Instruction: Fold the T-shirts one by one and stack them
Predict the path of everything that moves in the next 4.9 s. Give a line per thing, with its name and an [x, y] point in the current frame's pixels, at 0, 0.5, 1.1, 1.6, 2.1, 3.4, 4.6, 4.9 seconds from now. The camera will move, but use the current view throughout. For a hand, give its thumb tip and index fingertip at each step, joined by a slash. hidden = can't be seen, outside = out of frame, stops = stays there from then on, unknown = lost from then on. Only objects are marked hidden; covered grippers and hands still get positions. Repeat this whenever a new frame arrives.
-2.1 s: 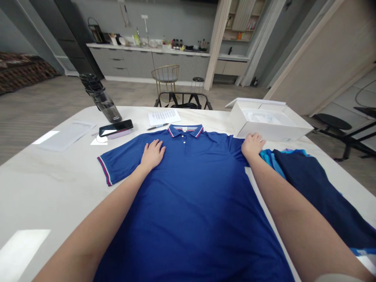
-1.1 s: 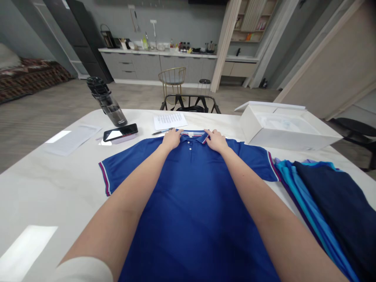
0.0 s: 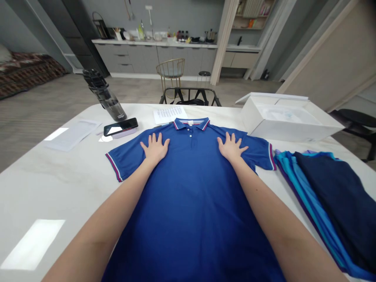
royal blue polo shirt with striped trim: [193, 196] [194, 202] [195, 209] [196, 211] [197, 213] [203, 248] [200, 224] [200, 222]
left hand: [168, 139]/[161, 133] [152, 144]/[144, 139] [166, 148]/[160, 139] [181, 182]/[178, 166] [196, 224]/[193, 198] outside [180, 254]/[178, 221] [183, 226]/[180, 199]
right hand: [220, 137]/[227, 133] [237, 142]/[253, 139] [226, 145]/[235, 137] [217, 178]/[223, 164] [205, 217]/[205, 194] outside [237, 262]/[236, 228] [223, 223]/[223, 197]

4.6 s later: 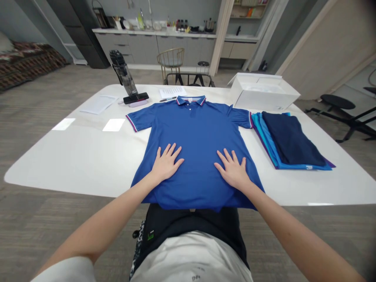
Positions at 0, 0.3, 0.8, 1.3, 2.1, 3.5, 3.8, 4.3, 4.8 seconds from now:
royal blue polo shirt with striped trim: [195, 147] [195, 148] [194, 150] [193, 151] [193, 149] [202, 147] [200, 145] [199, 144] [197, 139]
left hand: [183, 160]/[181, 148] [185, 148]/[182, 137] [176, 131]/[169, 124] [185, 120]/[181, 116] [182, 108]/[178, 105] [199, 99]/[199, 99] [219, 103]/[219, 101] [219, 104]/[219, 104] [198, 93]/[206, 99]
right hand: [216, 164]/[218, 152] [209, 147]/[211, 137] [213, 129]/[220, 124] [203, 119]/[209, 116] [202, 107]/[206, 105] [237, 106]/[236, 108] [246, 110]/[245, 111] [243, 106]/[244, 107] [205, 85]/[204, 89]

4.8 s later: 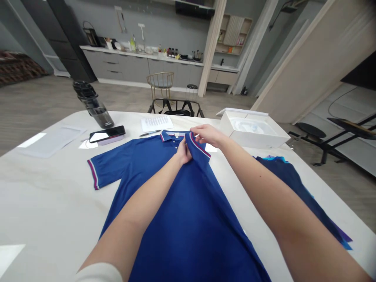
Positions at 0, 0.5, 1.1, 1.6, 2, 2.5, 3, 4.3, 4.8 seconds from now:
royal blue polo shirt with striped trim: [182, 200] [177, 202] [171, 200] [170, 201] [174, 215] [170, 221] [173, 225] [160, 250] [157, 267]
left hand: [184, 135]/[194, 141] [180, 153]/[179, 152] [157, 147]/[160, 148] [164, 153]/[171, 149] [178, 169]/[180, 159] [194, 201]/[198, 198] [207, 223]/[210, 217] [213, 253]/[221, 237] [214, 262]/[222, 249]
right hand: [192, 131]/[191, 134] [201, 144]/[201, 142] [197, 138]/[197, 138] [193, 142]/[195, 138] [190, 165]/[190, 157] [202, 211]/[202, 208] [231, 257]/[229, 246] outside outside

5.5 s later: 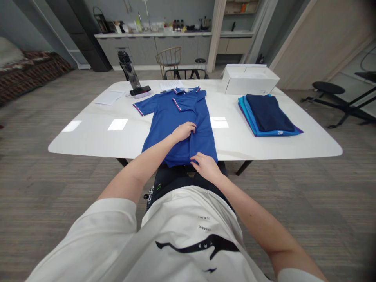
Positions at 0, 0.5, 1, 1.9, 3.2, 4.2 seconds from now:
left hand: [190, 132]/[195, 135] [196, 138]/[198, 133] [197, 135]/[199, 130] [181, 107]/[182, 105] [168, 98]/[167, 95] [138, 104]/[135, 107]
right hand: [192, 163]/[190, 161] [196, 161]/[195, 160] [200, 137]/[199, 138] [199, 105]/[201, 104] [195, 94]/[197, 91] [165, 97]/[164, 95]

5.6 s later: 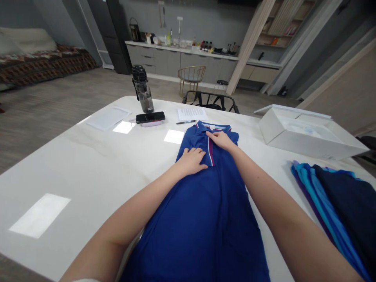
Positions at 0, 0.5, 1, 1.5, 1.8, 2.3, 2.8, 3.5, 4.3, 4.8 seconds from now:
royal blue polo shirt with striped trim: [203, 200] [206, 202] [212, 203] [213, 209] [213, 213] [210, 210] [212, 218] [219, 240] [231, 266] [229, 259]
left hand: [206, 164]/[206, 155] [216, 160]/[221, 159] [214, 163]/[219, 159] [211, 166]/[217, 164] [214, 172]/[217, 165] [205, 194]/[202, 190] [193, 223]/[188, 216] outside/[170, 272] outside outside

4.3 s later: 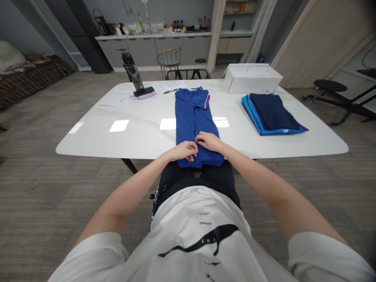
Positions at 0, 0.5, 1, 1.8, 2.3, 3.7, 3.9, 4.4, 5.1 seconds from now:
royal blue polo shirt with striped trim: [196, 126] [196, 127] [196, 127] [196, 124] [194, 112] stops
left hand: [197, 152]/[197, 152] [186, 153]/[194, 157] [178, 154]/[187, 158] [189, 146]/[189, 147] [186, 120]/[186, 125] [184, 119]/[183, 118] [186, 118]/[183, 118] [180, 115]/[179, 115] [187, 119]/[183, 120]
right hand: [198, 142]/[196, 144] [201, 145]/[197, 145] [220, 144]/[216, 149] [217, 144]/[216, 144] [211, 126]/[214, 127] [211, 118]/[211, 118] [209, 119]/[211, 118] [213, 117]/[217, 115] [210, 113]/[215, 116]

